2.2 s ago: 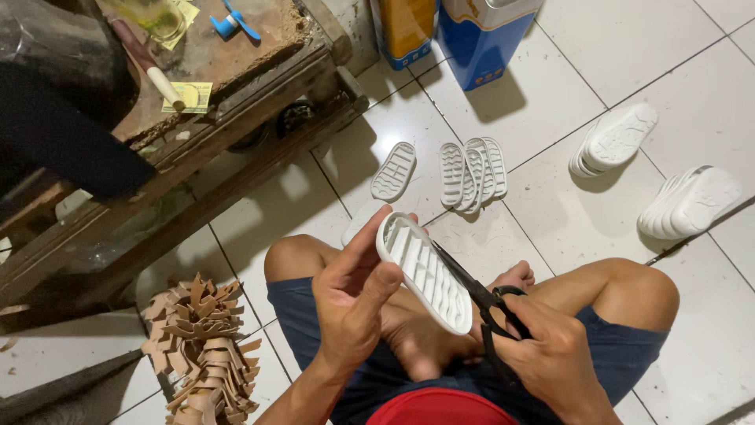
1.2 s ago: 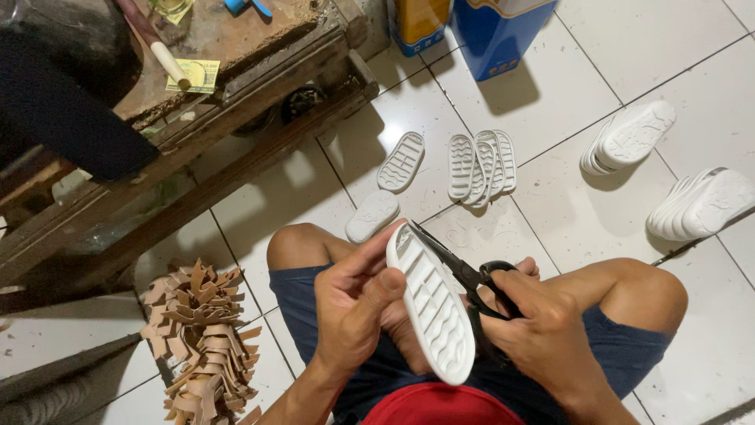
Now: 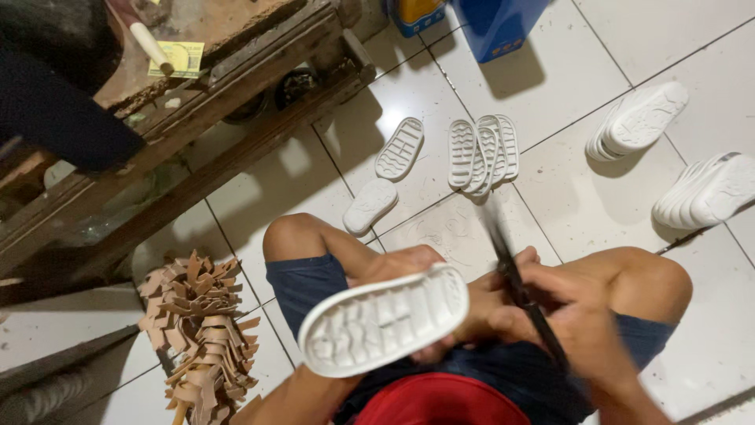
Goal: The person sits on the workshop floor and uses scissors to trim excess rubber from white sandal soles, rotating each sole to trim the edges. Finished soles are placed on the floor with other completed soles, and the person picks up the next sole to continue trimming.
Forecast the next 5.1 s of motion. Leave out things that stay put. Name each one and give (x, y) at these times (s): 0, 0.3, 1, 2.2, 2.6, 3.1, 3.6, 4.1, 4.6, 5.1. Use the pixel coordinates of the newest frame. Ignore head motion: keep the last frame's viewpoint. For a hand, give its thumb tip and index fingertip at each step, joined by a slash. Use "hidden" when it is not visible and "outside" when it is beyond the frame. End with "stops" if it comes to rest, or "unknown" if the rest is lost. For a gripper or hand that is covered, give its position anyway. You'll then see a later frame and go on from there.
large black scissors: (517, 287) (519, 254) (522, 309) (519, 286) (507, 296) (503, 294) (529, 296) (503, 298) (518, 263) (507, 295)
white sandal sole: (383, 320) (430, 309) (400, 253) (460, 294) (457, 290) (435, 323) (412, 328) (437, 304) (430, 292) (417, 308)
left hand: (436, 264)/(471, 316) (469, 355)/(457, 260) (437, 328)/(412, 235) (419, 292)/(434, 215) (421, 279)/(426, 225) (402, 270)/(439, 253) (391, 243)/(445, 272) (412, 244)/(447, 269) (472, 334)/(446, 243) (463, 353)/(421, 238)
right hand: (486, 307)/(489, 279) (497, 280)/(491, 279) (507, 347)/(542, 326) (506, 321)/(498, 326) (517, 325)/(531, 307) (498, 319)/(524, 305) (508, 329)/(532, 301) (498, 323)/(518, 313) (497, 294)/(492, 302) (482, 347)/(508, 308)

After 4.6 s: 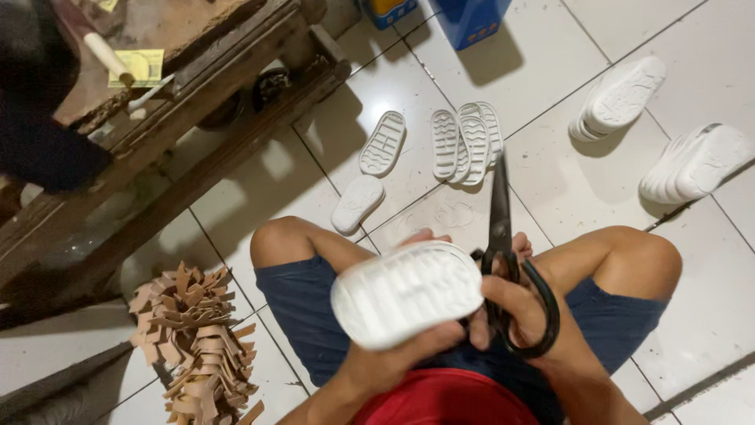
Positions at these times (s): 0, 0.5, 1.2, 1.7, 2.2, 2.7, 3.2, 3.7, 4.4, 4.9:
large black scissors: (503, 254) (492, 288) (497, 299) (482, 300) (487, 299) (543, 262) (502, 139) (531, 119) (499, 266) (506, 293)
white sandal sole: (407, 294) (387, 318) (376, 284) (411, 304) (388, 275) (499, 244) (446, 130) (499, 107) (495, 123) (495, 123)
white sandal sole: (357, 204) (357, 204) (357, 204) (357, 204) (357, 204) (357, 204) (357, 204) (357, 204) (392, 185) (425, 252)
small pile of white ribbed soles: (465, 143) (465, 143) (465, 143) (465, 143) (465, 143) (465, 143) (475, 127) (493, 127) (485, 148) (485, 148)
left hand: (456, 331)/(426, 240) (447, 352)/(399, 238) (414, 338)/(400, 261) (433, 371)/(446, 320) (387, 255)/(413, 249) (427, 139)/(431, 140) (455, 128)/(439, 122) (509, 111)/(475, 93) (384, 178)/(368, 142) (372, 264)/(381, 182)
right hand: (483, 286)/(479, 295) (470, 342)/(492, 302) (484, 344)/(519, 321) (486, 328)/(514, 311) (466, 316)/(464, 307) (513, 266)/(511, 268) (475, 126)/(501, 120) (509, 104)/(509, 112) (493, 278)/(491, 289) (490, 335)/(515, 295)

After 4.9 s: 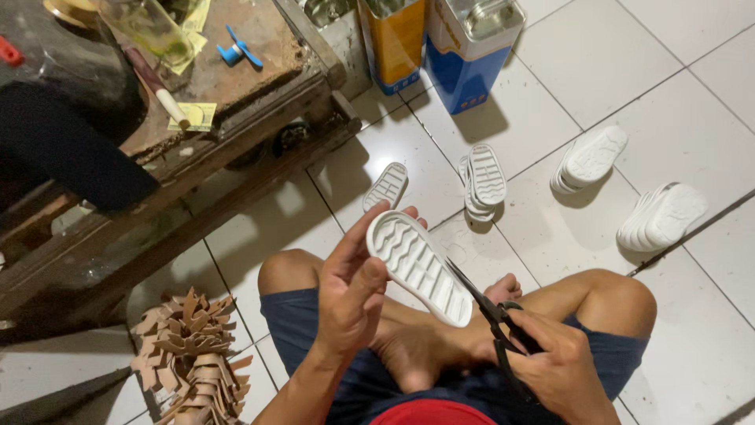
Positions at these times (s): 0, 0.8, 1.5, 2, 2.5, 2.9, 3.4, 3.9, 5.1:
large black scissors: (493, 315) (477, 296) (476, 303) (482, 309) (497, 302) (482, 284) (487, 313) (491, 320) (490, 314)
white sandal sole: (419, 268) (427, 312) (403, 342) (407, 328) (403, 337) (396, 302) (379, 302) (395, 293) (426, 313)
left hand: (374, 263)/(384, 205) (387, 284)/(410, 248) (383, 279)/(424, 303) (384, 260)/(434, 298) (417, 257)/(462, 301) (434, 340)/(417, 261) (417, 345)/(404, 262) (413, 348)/(418, 276) (388, 287)/(394, 238)
right hand: (479, 355)/(501, 317) (481, 316)/(496, 307) (467, 327)/(501, 319) (476, 333)/(503, 305) (477, 329)/(475, 318) (471, 307)/(468, 297) (471, 354)/(499, 305) (482, 357)/(516, 339) (480, 346)/(484, 318)

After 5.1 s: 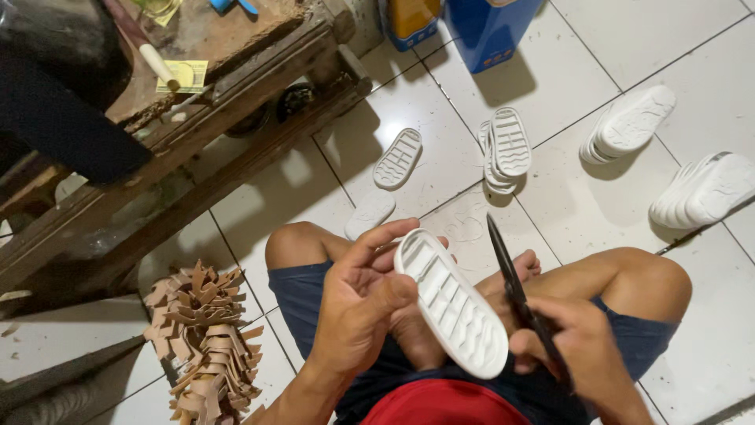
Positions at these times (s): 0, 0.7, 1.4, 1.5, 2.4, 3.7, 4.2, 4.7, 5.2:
large black scissors: (519, 301) (518, 307) (513, 287) (517, 308) (492, 303) (539, 191) (489, 250) (502, 249) (512, 302)
white sandal sole: (452, 303) (441, 348) (399, 284) (374, 280) (417, 282) (505, 142) stops
white sandal sole: (398, 158) (398, 158) (398, 158) (398, 158) (398, 158) (398, 158) (410, 149) (443, 218) (416, 234)
left hand: (414, 282)/(418, 222) (407, 278)/(448, 293) (448, 319)/(426, 245) (428, 305)/(400, 228) (428, 343)/(443, 271) (427, 199)/(418, 182) (422, 142)/(408, 126) (427, 204)/(420, 173) (370, 223)/(377, 174)
right hand: (508, 336)/(511, 305) (527, 329)/(545, 311) (495, 319)/(489, 306) (502, 348)/(511, 301) (496, 338)/(511, 319) (517, 191)/(504, 203) (471, 255)/(467, 259) (484, 254)/(477, 255) (497, 337)/(510, 296)

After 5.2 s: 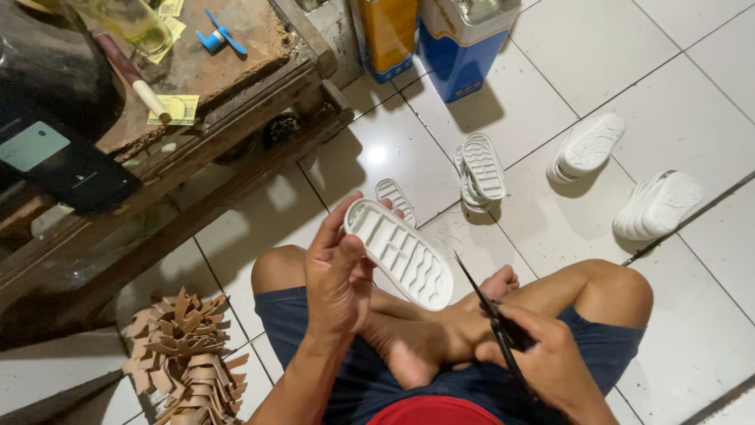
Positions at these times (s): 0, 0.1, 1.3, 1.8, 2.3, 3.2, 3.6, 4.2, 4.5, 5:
large black scissors: (493, 316) (496, 315) (478, 302) (486, 302) (494, 286) (499, 325) (484, 319) (493, 291) (493, 319) (480, 310)
white sandal sole: (399, 254) (400, 256) (414, 299) (428, 330) (386, 319) (375, 310) (404, 286) (434, 298) (410, 279) (430, 302)
left hand: (355, 243)/(361, 199) (350, 252)/(356, 201) (383, 275)/(390, 234) (396, 279)/(417, 257) (420, 253)/(457, 287) (440, 346)/(417, 274) (439, 361)/(432, 278) (429, 367)/(434, 260) (382, 274)/(386, 223) (406, 306)/(403, 248)
right hand: (480, 351)/(491, 311) (481, 357)/(506, 319) (478, 332)/(498, 303) (496, 323)/(514, 308) (465, 320)/(460, 301) (485, 357)/(515, 339) (475, 350)/(508, 344) (477, 333)/(451, 337) (478, 354)/(476, 326) (490, 337)/(502, 316)

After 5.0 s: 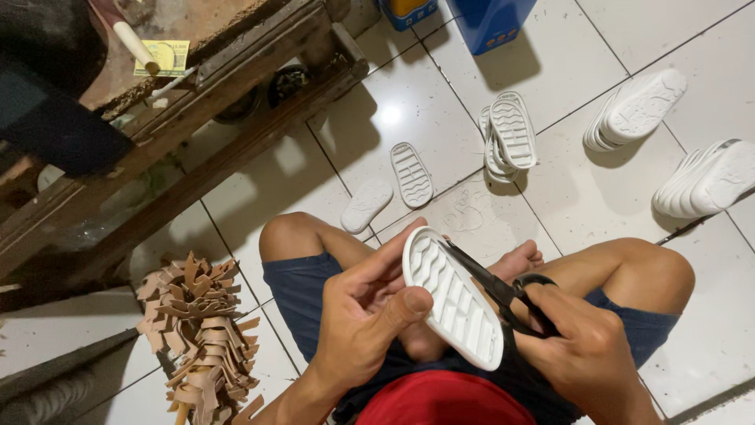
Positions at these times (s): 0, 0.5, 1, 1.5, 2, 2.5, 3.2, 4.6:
large black scissors: (503, 295) (498, 291) (507, 288) (513, 295) (502, 293) (515, 269) (515, 319) (512, 299)
white sandal sole: (453, 297) (448, 322) (421, 335) (411, 347) (445, 306) (424, 325) (392, 326) (397, 294)
left hand: (423, 297)/(420, 226) (405, 294)/(421, 239) (384, 267)/(438, 273) (392, 258)/(446, 294) (413, 270)/(452, 260) (466, 316)/(456, 261) (462, 333)/(387, 230) (441, 350)/(432, 264)
right hand: (512, 324)/(528, 303) (512, 314)/(527, 307) (503, 319)/(535, 284) (503, 323)/(549, 316) (510, 322)/(528, 310) (488, 311)/(485, 313) (496, 360)/(528, 328) (503, 330)/(538, 305)

